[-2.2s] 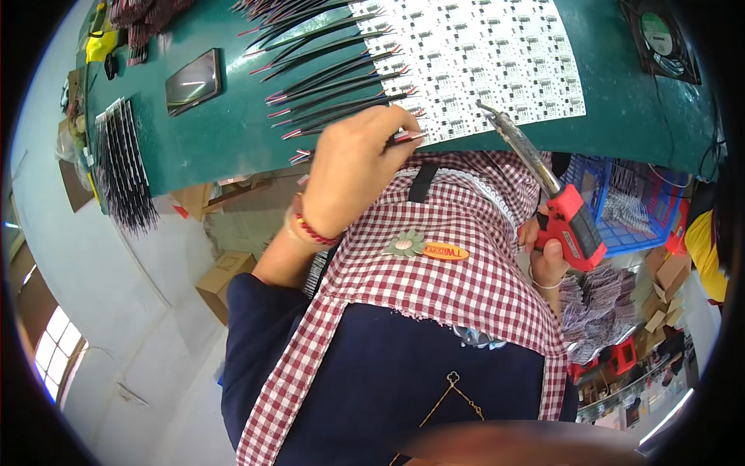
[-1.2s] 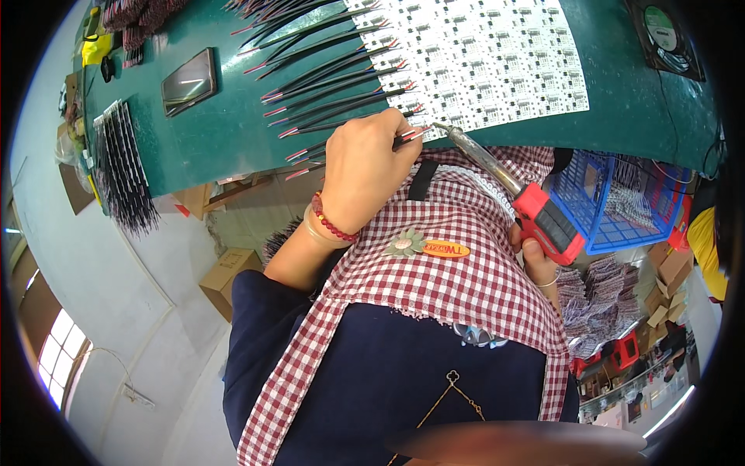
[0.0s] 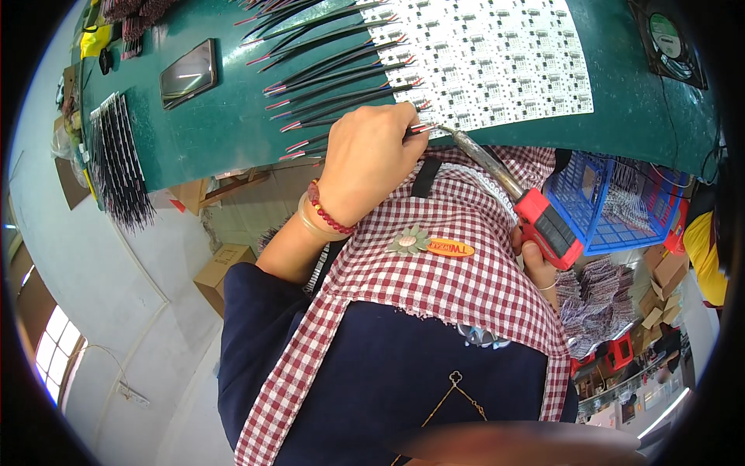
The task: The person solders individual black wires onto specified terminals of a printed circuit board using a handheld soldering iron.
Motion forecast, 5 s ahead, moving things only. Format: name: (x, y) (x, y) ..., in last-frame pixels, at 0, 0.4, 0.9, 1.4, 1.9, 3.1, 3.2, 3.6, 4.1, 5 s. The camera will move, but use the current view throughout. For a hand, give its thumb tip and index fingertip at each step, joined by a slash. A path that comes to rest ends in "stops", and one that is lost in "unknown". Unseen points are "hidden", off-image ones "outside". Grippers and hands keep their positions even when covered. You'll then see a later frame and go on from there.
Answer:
red soldering gun: (533, 210) (532, 211) (535, 214) (530, 212) (536, 215) (559, 211) (572, 207) (610, 201) (642, 190) hidden
bunch of red-tipped black wires: (409, 132) (410, 133) (411, 132) (411, 132) (409, 130) (383, 138) (315, 123) outside outside hidden
bunch of purple-tipped black wires: hidden hidden hidden hidden hidden hidden hidden hidden outside (612, 317)
left hand: (426, 130)/(408, 129) (427, 131)/(408, 130) (426, 130)/(406, 130) (425, 131)/(406, 131) (426, 130)/(405, 129) (404, 137)/(387, 135) (335, 119)/(326, 122) outside outside (609, 312)/(618, 295)
right hand: (516, 243)/(516, 234) (515, 244)/(515, 233) (520, 248)/(517, 239) (511, 248)/(514, 239) (520, 248)/(517, 240) (545, 248)/(527, 225) (559, 244)/(546, 199) (598, 237)/(585, 188) (634, 222)/(616, 178) (690, 89)/(662, 57)

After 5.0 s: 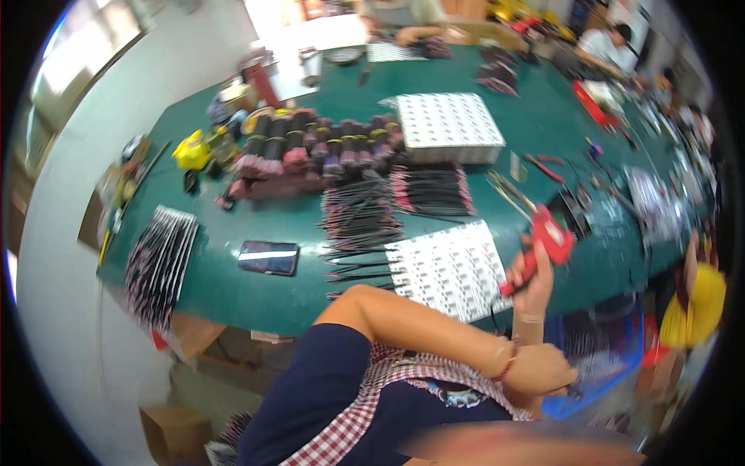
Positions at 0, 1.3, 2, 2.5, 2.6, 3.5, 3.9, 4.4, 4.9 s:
red soldering gun: (545, 230) (631, 138) (612, 120) (593, 124) (590, 126) (577, 142) (575, 144) (579, 169) (586, 189)
bunch of purple-tipped black wires: (561, 388) (549, 410) (549, 407) (547, 399) (546, 399) (541, 440) (545, 409) (537, 453) (547, 444)
left hand: (556, 387)/(557, 375) (559, 424)/(560, 419) (561, 420)/(564, 416) (557, 409)/(557, 405) (556, 411)/(557, 406) (535, 445)/(543, 428) (545, 409)/(550, 392) (558, 429)/outside (565, 420)/outside
right hand: (542, 244)/(526, 241) (615, 140)/(603, 150) (595, 128)/(583, 138) (577, 130)/(566, 144) (574, 131)/(564, 142) (564, 147)/(556, 158) (561, 149)/(553, 158) (570, 174)/(557, 172) (578, 192)/(566, 189)

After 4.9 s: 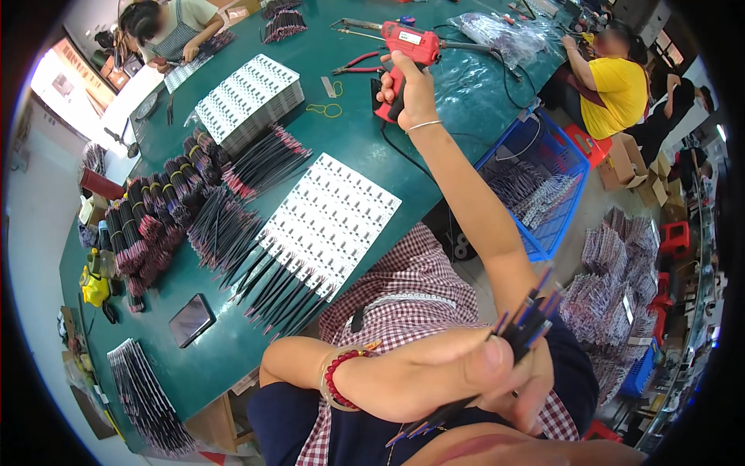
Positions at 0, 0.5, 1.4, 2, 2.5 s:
red soldering gun: (405, 43) (408, 72) (377, 178) (642, 22) hidden
white circuit board panel: (329, 223) (329, 223) (328, 245) stops
bunch of purple-tipped black wires: (495, 361) (350, 242) (297, 291) (237, 294) (244, 296)
left hand: (489, 326)/(484, 402) (345, 214)/(367, 256) (307, 288)/(297, 284) (237, 285)/(240, 280) (245, 281)/(242, 284)
right hand: (396, 52)/(385, 59) (407, 86)/(391, 92) (379, 191)/(362, 197) (637, 21)/(614, 7) unknown

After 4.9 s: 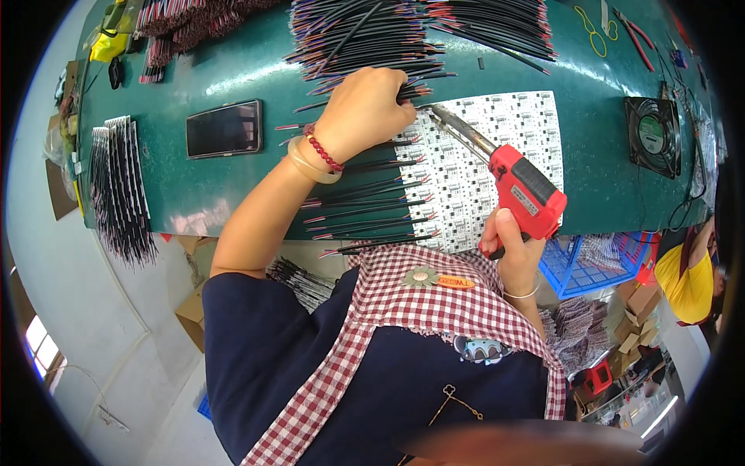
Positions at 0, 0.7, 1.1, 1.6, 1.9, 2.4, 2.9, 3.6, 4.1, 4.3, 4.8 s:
red soldering gun: (516, 178) (527, 183) (519, 187) (513, 191) (508, 192) (534, 210) (531, 213) (504, 212) (508, 214) (520, 216) (519, 218)
bunch of purple-tipped black wires: (393, 94) (394, 98) (397, 101) (396, 102) (396, 104) (396, 105) (391, 125) (398, 121) (398, 122) stops
left hand: (405, 104)/(391, 97) (405, 106)/(395, 101) (404, 109)/(399, 104) (407, 107)/(398, 100) (406, 108)/(398, 101) (408, 111)/(396, 103) (409, 127)/(400, 118) (411, 122)/(398, 119) (407, 125)/(397, 123) (406, 127)/(395, 124) (412, 130)/(400, 124)
right hand: (497, 212)/(489, 215) (515, 214)/(501, 200) (503, 218)/(491, 216) (496, 222)/(488, 211) (489, 224)/(482, 234) (513, 240)/(509, 216) (514, 244)/(506, 220) (485, 244)/(483, 241) (487, 246)/(484, 231) (498, 246)/(494, 224) (504, 251)/(497, 227)

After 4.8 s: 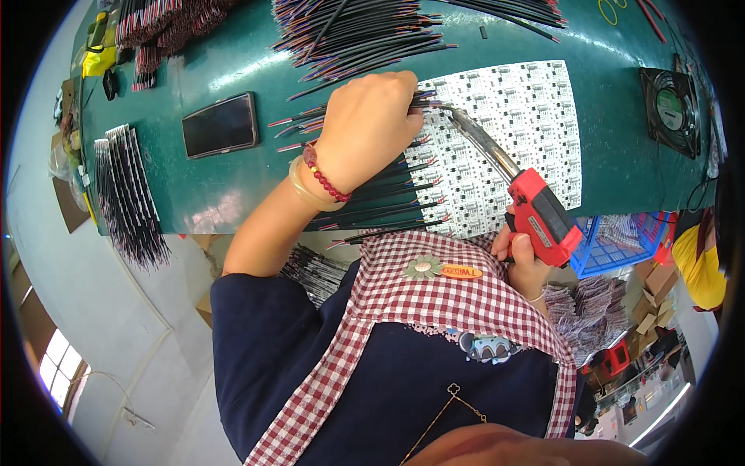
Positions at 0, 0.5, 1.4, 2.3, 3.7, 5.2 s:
red soldering gun: (532, 198) (528, 201) (552, 223) (535, 221) stops
bunch of purple-tipped black wires: (396, 105) (401, 110) (393, 91) (404, 131) (408, 121) (412, 122)
left hand: (411, 107)/(398, 101) (412, 114)/(400, 105) (401, 91)/(390, 87) (425, 135)/(407, 127) (421, 121)/(405, 119) (427, 124)/(414, 118)
right hand: (516, 234)/(509, 207) (508, 237)/(501, 213) (532, 255)/(527, 221) (519, 254)/(515, 219) (517, 249)/(513, 218) (523, 253)/(517, 222)

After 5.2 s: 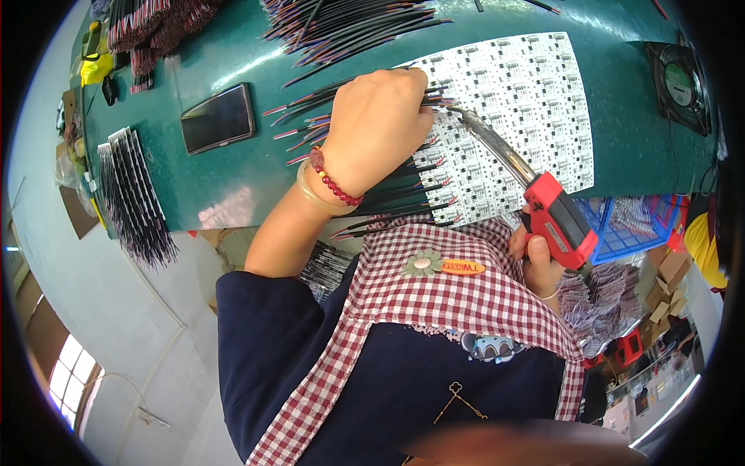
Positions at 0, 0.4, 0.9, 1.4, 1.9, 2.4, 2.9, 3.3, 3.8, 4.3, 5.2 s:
red soldering gun: (548, 202) (539, 192) (550, 192) (535, 193) (543, 198) (541, 198) (556, 205) (566, 214) (541, 211) stops
bunch of purple-tipped black wires: (407, 103) (406, 100) (403, 99) (402, 99) (403, 101) (405, 111) (406, 113) (392, 92) (403, 122) (407, 122) (411, 119)
left hand: (422, 104)/(409, 98) (422, 103)/(406, 96) (419, 102)/(403, 95) (418, 101)/(402, 94) (421, 102)/(405, 96) (423, 109)/(408, 102) (418, 113)/(408, 102) (408, 97)/(399, 91) (425, 124)/(405, 122) stops
right hand: (532, 239)/(526, 206) (523, 228)/(518, 198) (530, 229)/(523, 198) (519, 229)/(517, 200) (526, 233)/(521, 203) (524, 232)/(517, 213) (537, 241)/(529, 207) (548, 250)/(539, 208) (525, 245)/(519, 231) (515, 242)/(510, 240) (515, 246)/(513, 237)

